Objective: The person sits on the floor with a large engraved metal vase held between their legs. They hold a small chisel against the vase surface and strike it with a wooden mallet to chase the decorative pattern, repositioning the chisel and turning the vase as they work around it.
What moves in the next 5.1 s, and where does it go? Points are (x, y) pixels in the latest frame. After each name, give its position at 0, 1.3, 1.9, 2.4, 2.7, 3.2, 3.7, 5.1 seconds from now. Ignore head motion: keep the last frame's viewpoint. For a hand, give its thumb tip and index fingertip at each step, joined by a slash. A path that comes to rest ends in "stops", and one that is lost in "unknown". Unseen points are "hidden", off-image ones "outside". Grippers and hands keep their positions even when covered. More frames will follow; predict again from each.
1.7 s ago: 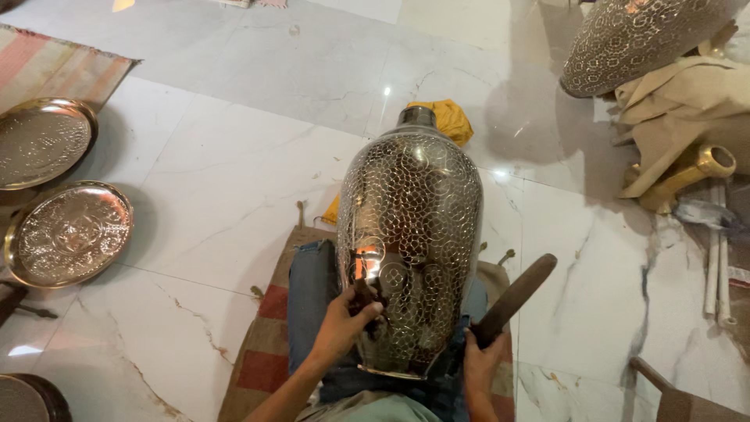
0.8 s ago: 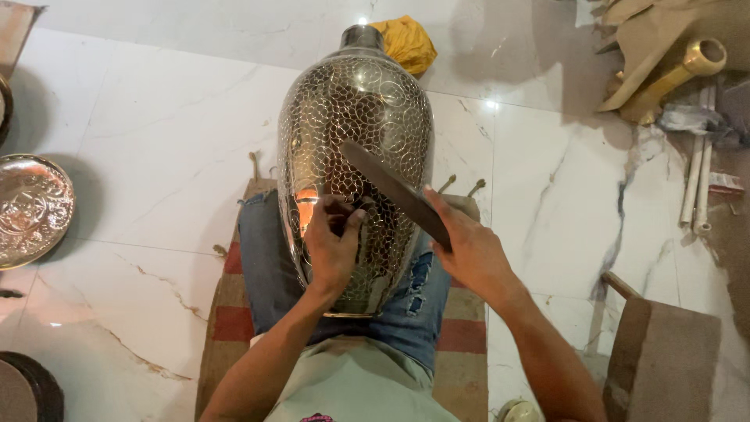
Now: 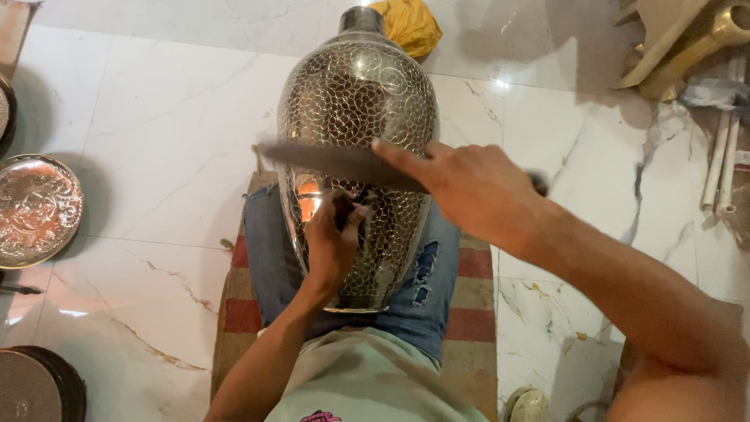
dark wooden mallet stick: (396, 169) (404, 163) (438, 158) (460, 242) (483, 236) (451, 178) (407, 176) (451, 173)
small metal chisel: (343, 207) (338, 199) (383, 187) (408, 206) (410, 206) (372, 188) (346, 211) (380, 180)
left hand: (362, 207)/(352, 200) (355, 199)/(349, 197) (385, 207)/(387, 190) (396, 226)/(418, 211) (397, 223)/(419, 208) (384, 200)/(385, 175) (362, 208)/(354, 201) (387, 195)/(390, 169)
right hand: (442, 186)/(377, 150) (430, 173)/(359, 141) (462, 219)/(448, 168) (447, 278)/(486, 241) (452, 267)/(495, 232) (466, 200)/(445, 143) (416, 185)/(342, 147) (457, 191)/(457, 127)

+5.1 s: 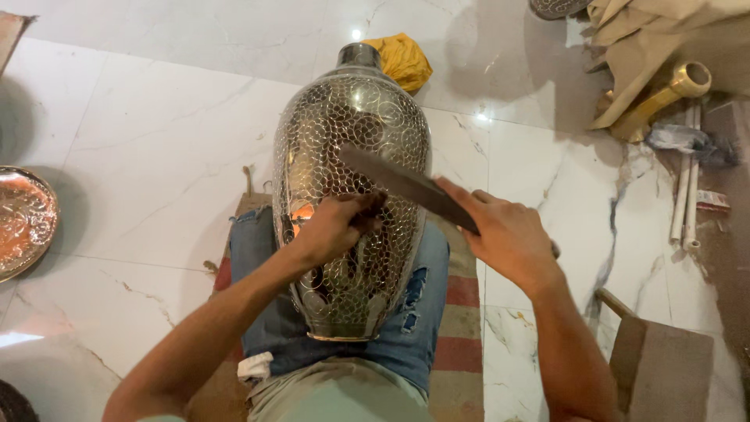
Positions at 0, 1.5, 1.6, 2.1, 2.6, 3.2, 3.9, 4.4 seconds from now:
dark wooden mallet stick: (443, 203) (431, 184) (426, 189) (379, 167) (361, 156) (423, 165) (448, 284) (456, 281)
small metal chisel: (373, 206) (358, 206) (349, 208) (343, 215) (326, 223) (361, 203) (409, 220) (406, 235)
left hand: (379, 221)/(383, 196) (367, 219)/(368, 193) (363, 219)/(359, 201) (356, 224)/(346, 204) (347, 216)/(329, 211) (369, 218)/(371, 194) (397, 241)/(410, 224) (390, 248)/(416, 239)
right hand: (448, 220)/(450, 159) (449, 212)/(430, 151) (454, 207)/(411, 154) (437, 208)/(387, 158) (399, 190)/(360, 128) (476, 223)/(436, 172) (421, 317)/(456, 280) (438, 298)/(468, 280)

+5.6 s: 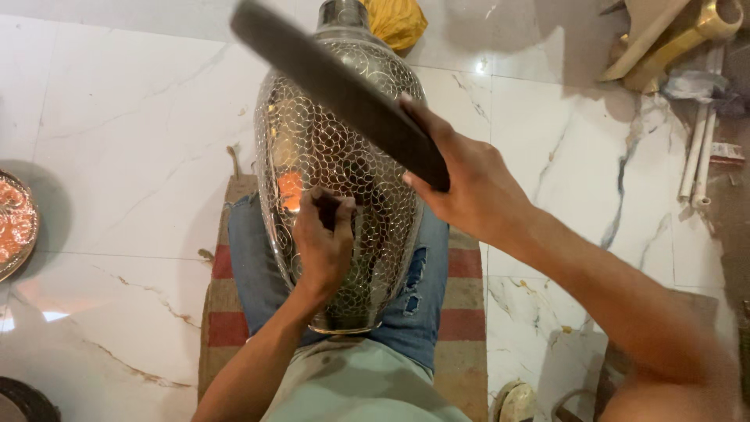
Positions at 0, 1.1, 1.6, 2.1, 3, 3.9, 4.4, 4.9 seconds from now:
dark wooden mallet stick: (366, 111) (472, 267) (494, 247) (465, 188) (421, 170) (458, 177) (447, 240) (450, 195)
small metal chisel: (327, 207) (406, 227) (407, 204) (385, 186) (333, 199) (374, 178) (362, 201) (384, 196)
left hand: (347, 199)/(334, 197) (386, 239)/(393, 235) (392, 217)/(412, 208) (381, 201)/(396, 181) (352, 199)/(338, 188) (377, 196)/(381, 173) (372, 220)/(377, 187) (383, 217)/(398, 191)
right hand: (413, 181)/(396, 105) (423, 284)/(458, 262) (437, 265)/(467, 242) (455, 227)/(483, 177) (439, 180)/(384, 133) (464, 193)/(458, 130) (424, 274)/(453, 221) (457, 229)/(486, 178)

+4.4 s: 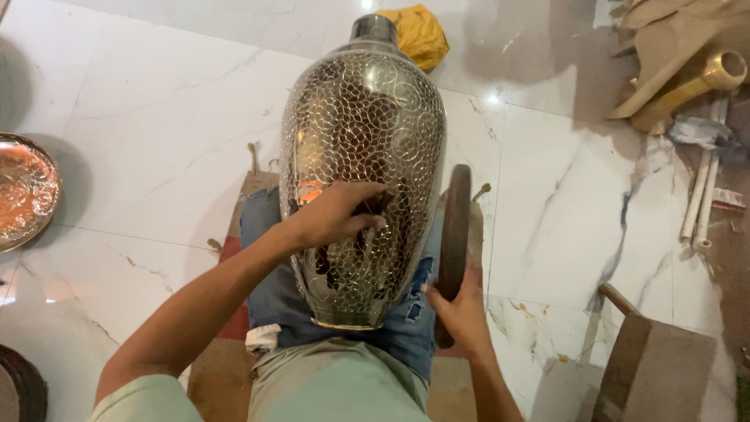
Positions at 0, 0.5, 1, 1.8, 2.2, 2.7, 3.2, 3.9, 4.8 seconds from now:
dark wooden mallet stick: (452, 252) (460, 207) (431, 195) (366, 212) (395, 197) (403, 201) (425, 181) (542, 268) (363, 162)
small metal chisel: (375, 204) (396, 202) (344, 214) (337, 240) (331, 225) (329, 236) (351, 204) (412, 213) (337, 211)
left hand: (384, 222)/(391, 192) (394, 221)/(410, 198) (361, 214)/(353, 202) (353, 224)/(343, 214) (349, 218)/(338, 217) (347, 220)/(334, 210) (365, 209)/(360, 196) (403, 230)/(425, 215) (358, 209)/(349, 203)
right hand: (427, 284)/(461, 234) (464, 241)/(496, 193) (438, 196)/(380, 144) (388, 215)/(318, 188) (430, 204)/(361, 167) (397, 204)/(323, 178) (453, 194)/(397, 148) (469, 276)/(519, 252) (408, 180)/(334, 130)

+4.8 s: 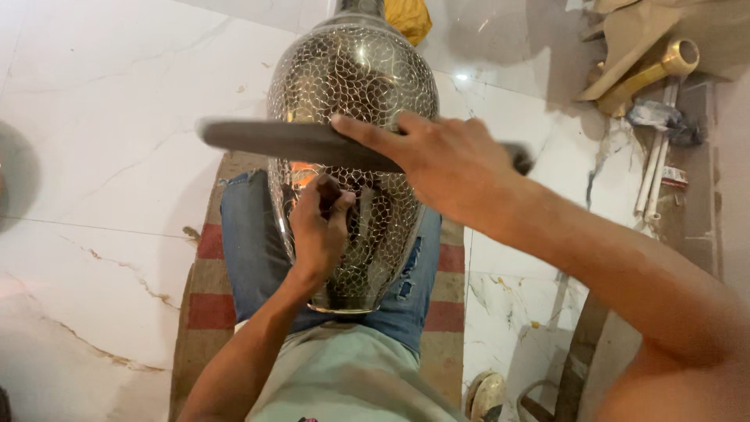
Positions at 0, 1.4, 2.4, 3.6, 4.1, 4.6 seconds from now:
dark wooden mallet stick: (366, 147) (410, 122) (439, 249) (439, 155) (340, 98) (409, 129)
small metal chisel: (328, 196) (346, 179) (412, 195) (338, 187) (325, 189) (350, 172)
left hand: (350, 193)/(340, 187) (363, 184)/(354, 164) (395, 212)/(421, 199) (359, 189)/(344, 176) (350, 183)/(332, 176) (367, 180)/(360, 164)
right hand: (410, 165)/(336, 112) (442, 162)/(436, 83) (429, 284)/(468, 247) (441, 157)/(385, 101) (412, 152)/(364, 85) (452, 162)/(421, 90)

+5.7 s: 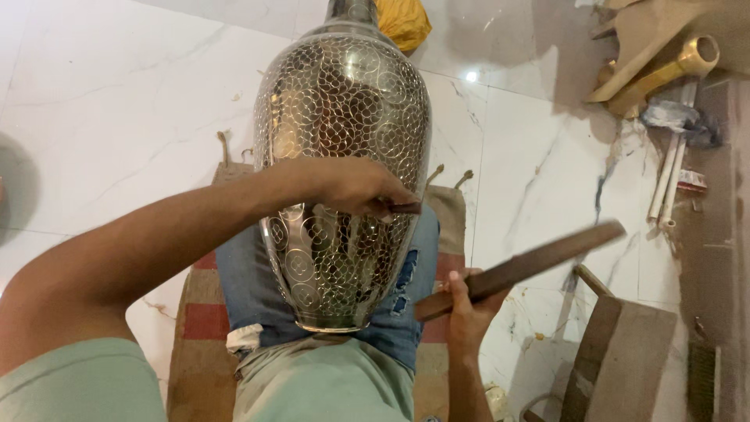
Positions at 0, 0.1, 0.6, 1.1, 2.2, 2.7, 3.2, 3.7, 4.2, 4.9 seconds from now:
dark wooden mallet stick: (516, 271) (457, 241) (446, 184) (442, 165) (445, 232) (467, 260) (458, 194) (447, 178) (425, 154) (461, 237)
small metal chisel: (404, 209) (404, 208) (374, 177) (322, 198) (406, 187) (406, 212) (377, 178) (320, 199) (342, 183) (389, 172)
left hand: (385, 223)/(414, 210) (385, 222)/(411, 211) (374, 196)/(376, 177) (346, 192)/(327, 180) (401, 207)/(416, 184) (390, 224)/(414, 215) (376, 198)/(376, 182) (346, 193)/(325, 181) (360, 187)/(351, 172) (395, 187)/(404, 167)
right hand: (447, 273)/(481, 261) (446, 266)/(485, 244) (465, 203)/(463, 145) (457, 181)/(403, 127) (430, 275)/(460, 230) (437, 273)/(467, 258) (467, 213)/(471, 153) (456, 193)/(409, 140) (446, 180)/(410, 111) (436, 268)/(474, 232)

